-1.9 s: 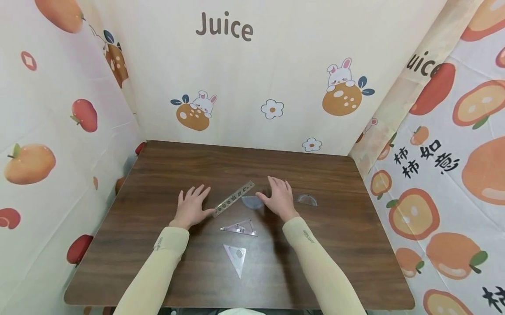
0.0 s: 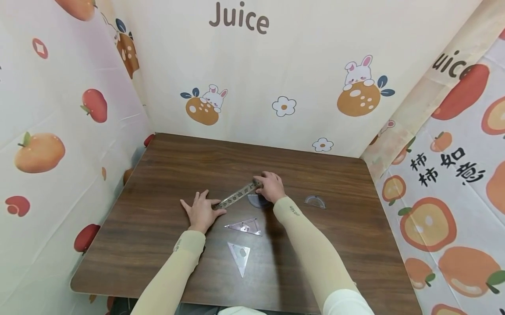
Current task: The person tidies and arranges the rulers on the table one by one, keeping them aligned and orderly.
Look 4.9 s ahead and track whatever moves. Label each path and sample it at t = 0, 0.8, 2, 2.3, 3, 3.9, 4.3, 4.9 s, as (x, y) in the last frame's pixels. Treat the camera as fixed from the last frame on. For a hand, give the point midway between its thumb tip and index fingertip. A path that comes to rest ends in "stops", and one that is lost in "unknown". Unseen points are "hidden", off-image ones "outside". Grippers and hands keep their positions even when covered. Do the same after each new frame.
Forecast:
straight stencil ruler: (238, 195) (237, 198) (244, 185) (246, 186) (245, 191) (239, 176) (229, 167) (226, 170)
left hand: (223, 208) (221, 207) (229, 194) (232, 197) (232, 198) (227, 188) (220, 179) (217, 182)
right hand: (255, 184) (254, 189) (265, 176) (266, 176) (262, 177) (257, 169) (241, 172) (227, 177)

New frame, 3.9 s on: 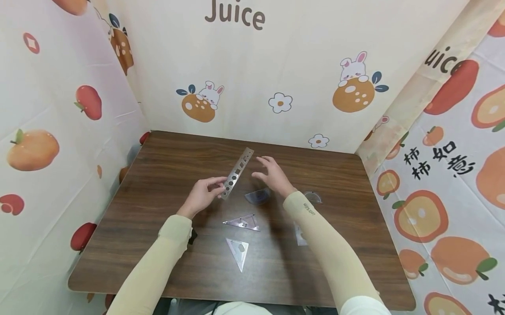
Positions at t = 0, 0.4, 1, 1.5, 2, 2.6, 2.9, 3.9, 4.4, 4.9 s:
straight stencil ruler: (237, 172) (225, 163) (220, 165) (214, 170) (200, 173) (186, 179) (179, 181) (177, 187) stops
left hand: (225, 185) (217, 176) (215, 179) (212, 183) (202, 187) (189, 194) (182, 197) (182, 206) stops
right hand: (254, 166) (238, 169) (224, 174) (219, 179) (208, 184) (195, 189) (188, 193) (188, 202) stops

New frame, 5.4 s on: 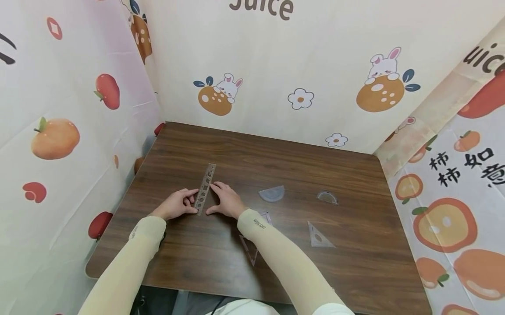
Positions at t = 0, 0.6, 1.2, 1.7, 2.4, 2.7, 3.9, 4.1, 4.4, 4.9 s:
clear isosceles set square: (250, 249) (250, 249) (250, 249) (250, 249) (250, 249) (250, 249) (257, 243) stops
left hand: (196, 201) (202, 194) (222, 193) (237, 199) (249, 224) (249, 235) (251, 242) stops
right hand: (206, 198) (220, 193) (242, 187) (257, 191) (264, 210) (264, 220) (261, 242) (262, 244) stops

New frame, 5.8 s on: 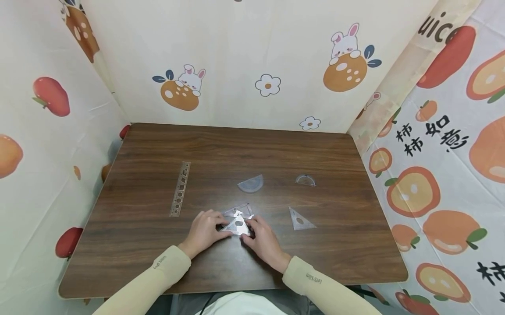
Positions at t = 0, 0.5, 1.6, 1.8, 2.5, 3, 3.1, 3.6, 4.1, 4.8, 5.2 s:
clear isosceles set square: (238, 225) (228, 210) (203, 201) (203, 201) (201, 208) stops
left hand: (230, 230) (220, 214) (194, 204) (193, 205) (193, 212) stops
right hand: (243, 229) (234, 213) (208, 202) (207, 203) (204, 209) stops

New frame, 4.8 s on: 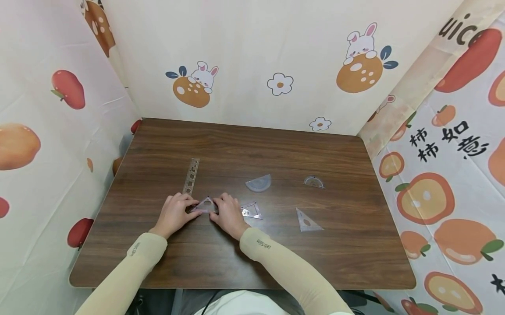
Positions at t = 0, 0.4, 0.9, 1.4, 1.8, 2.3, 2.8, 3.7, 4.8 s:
long pinkish set square: (249, 211) (249, 211) (249, 211) (249, 211) (250, 214) (250, 214) (253, 225) (261, 228) (261, 228)
left hand: (199, 209) (199, 209) (202, 209) (218, 206) (227, 206) (231, 206) (233, 200) (248, 190) (259, 194)
right hand: (211, 207) (212, 209) (222, 208) (238, 207) (244, 210) (249, 212) (254, 224) (276, 227) (313, 224)

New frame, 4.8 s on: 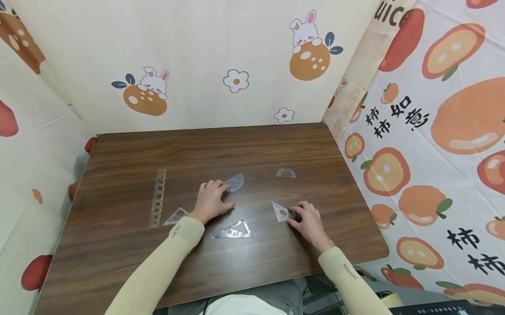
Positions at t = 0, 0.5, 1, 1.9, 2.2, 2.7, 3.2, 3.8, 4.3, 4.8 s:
large bluish protractor: (234, 184) (234, 184) (231, 178) (225, 177) stops
clear set square with oval hole: (282, 213) (281, 212) (278, 212) (263, 208) (257, 206) (254, 205) (253, 205) (254, 206) (253, 205) (251, 197)
left hand: (232, 196) (232, 191) (228, 183) (225, 180) (234, 188) (248, 203) (248, 205) (250, 205) (249, 204) (247, 195)
right hand: (289, 216) (287, 216) (284, 216) (269, 213) (265, 211) (263, 210) (262, 209) (262, 211) (261, 210) (258, 202)

